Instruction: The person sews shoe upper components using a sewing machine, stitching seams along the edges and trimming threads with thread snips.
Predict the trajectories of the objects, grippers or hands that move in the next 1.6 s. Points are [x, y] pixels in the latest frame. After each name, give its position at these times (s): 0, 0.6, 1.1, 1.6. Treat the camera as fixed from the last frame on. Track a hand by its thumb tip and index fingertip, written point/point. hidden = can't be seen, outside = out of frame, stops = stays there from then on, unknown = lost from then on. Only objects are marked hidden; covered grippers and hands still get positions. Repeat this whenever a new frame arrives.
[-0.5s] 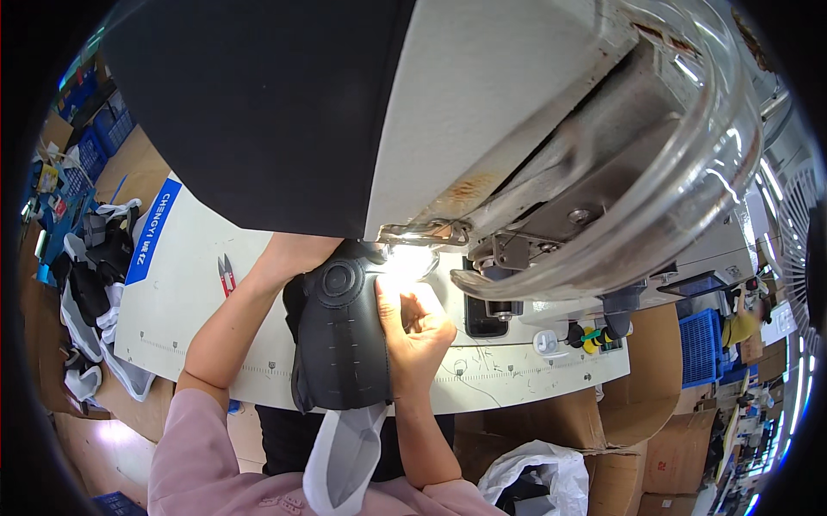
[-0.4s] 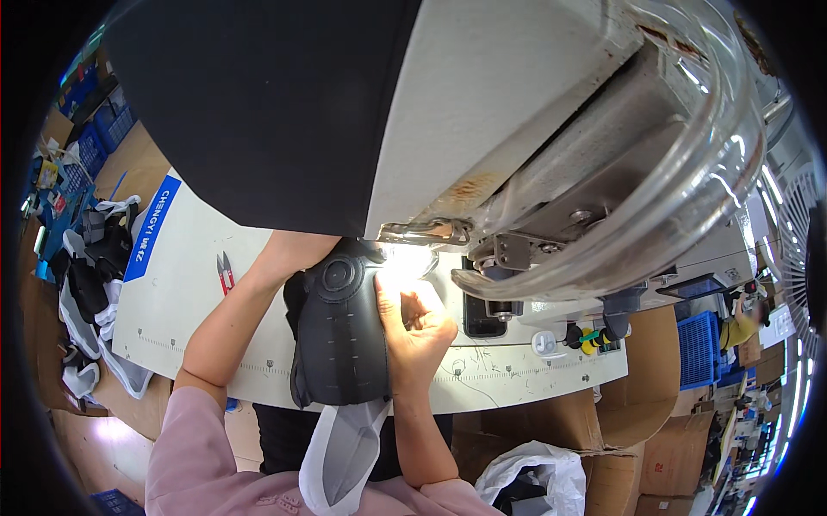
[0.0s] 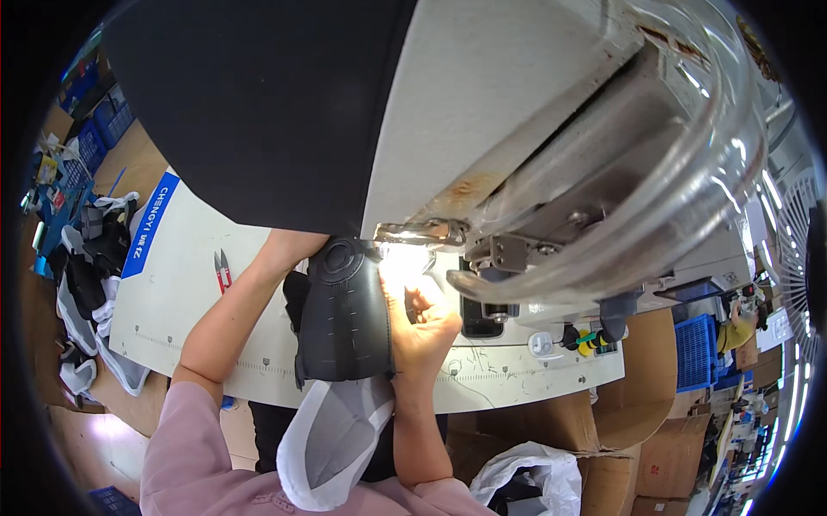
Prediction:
black shoe upper with grey-white lining: [344, 338] [388, 340] [350, 351] [350, 346]
red-handled thread snips: [222, 271] [222, 271] [248, 336] [284, 355]
left hand: [341, 204]/[346, 194] [297, 227]/[293, 214] [243, 335]/[246, 319] [296, 365]/[284, 354]
right hand: [386, 281]/[389, 278] [367, 351]/[374, 335] [330, 380]/[327, 370] [333, 382]/[330, 371]

